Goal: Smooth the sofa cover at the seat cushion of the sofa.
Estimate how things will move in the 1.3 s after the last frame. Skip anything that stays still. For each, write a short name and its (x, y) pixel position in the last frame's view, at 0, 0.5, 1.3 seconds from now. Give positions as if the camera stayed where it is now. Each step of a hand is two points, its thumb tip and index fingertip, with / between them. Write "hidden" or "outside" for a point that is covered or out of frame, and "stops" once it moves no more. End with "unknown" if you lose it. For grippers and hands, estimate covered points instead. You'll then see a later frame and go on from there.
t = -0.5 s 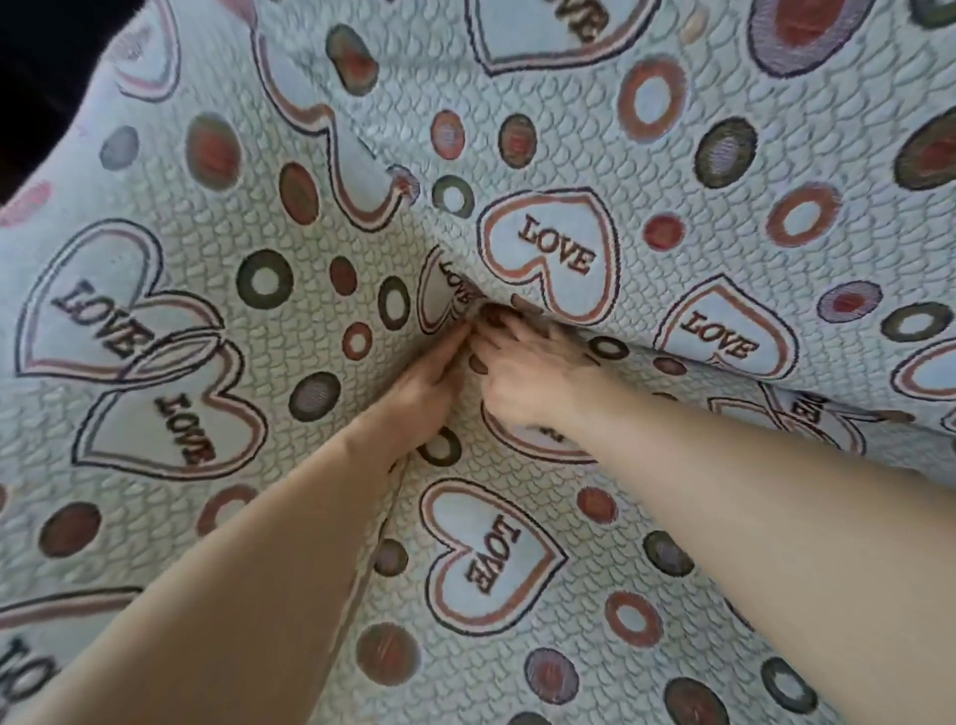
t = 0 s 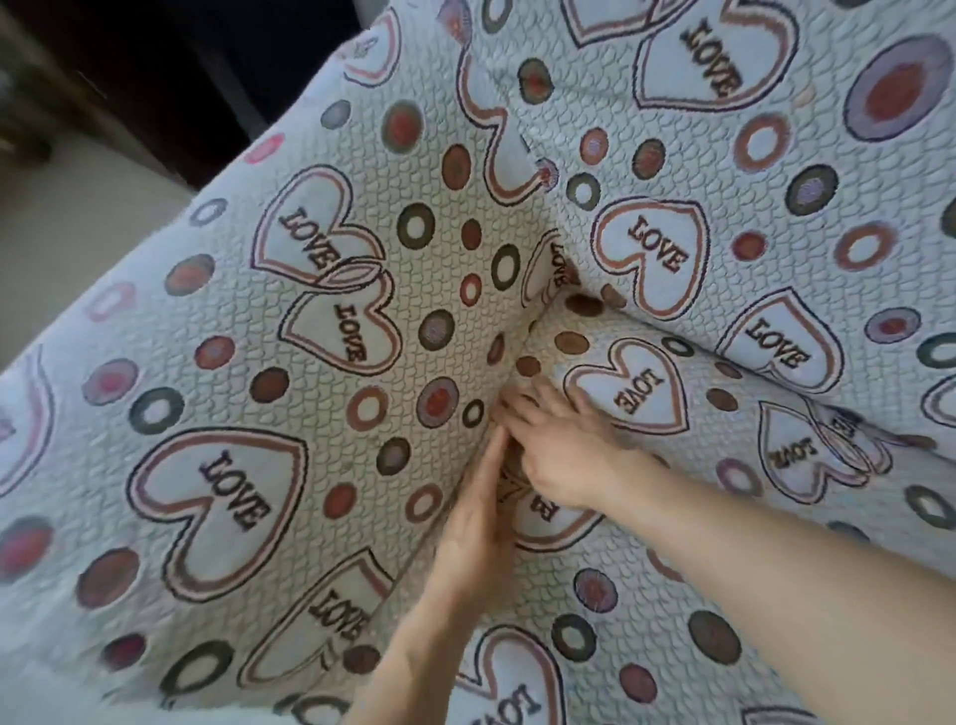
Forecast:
quilted sofa cover with LOVE hearts: (515, 359) (485, 391) (482, 420)
left hand: (505, 505)/(504, 425) (452, 541)/(425, 482) (448, 698)/(390, 566)
right hand: (522, 454)/(492, 394) (468, 480)/(448, 435) (415, 645)/(390, 545)

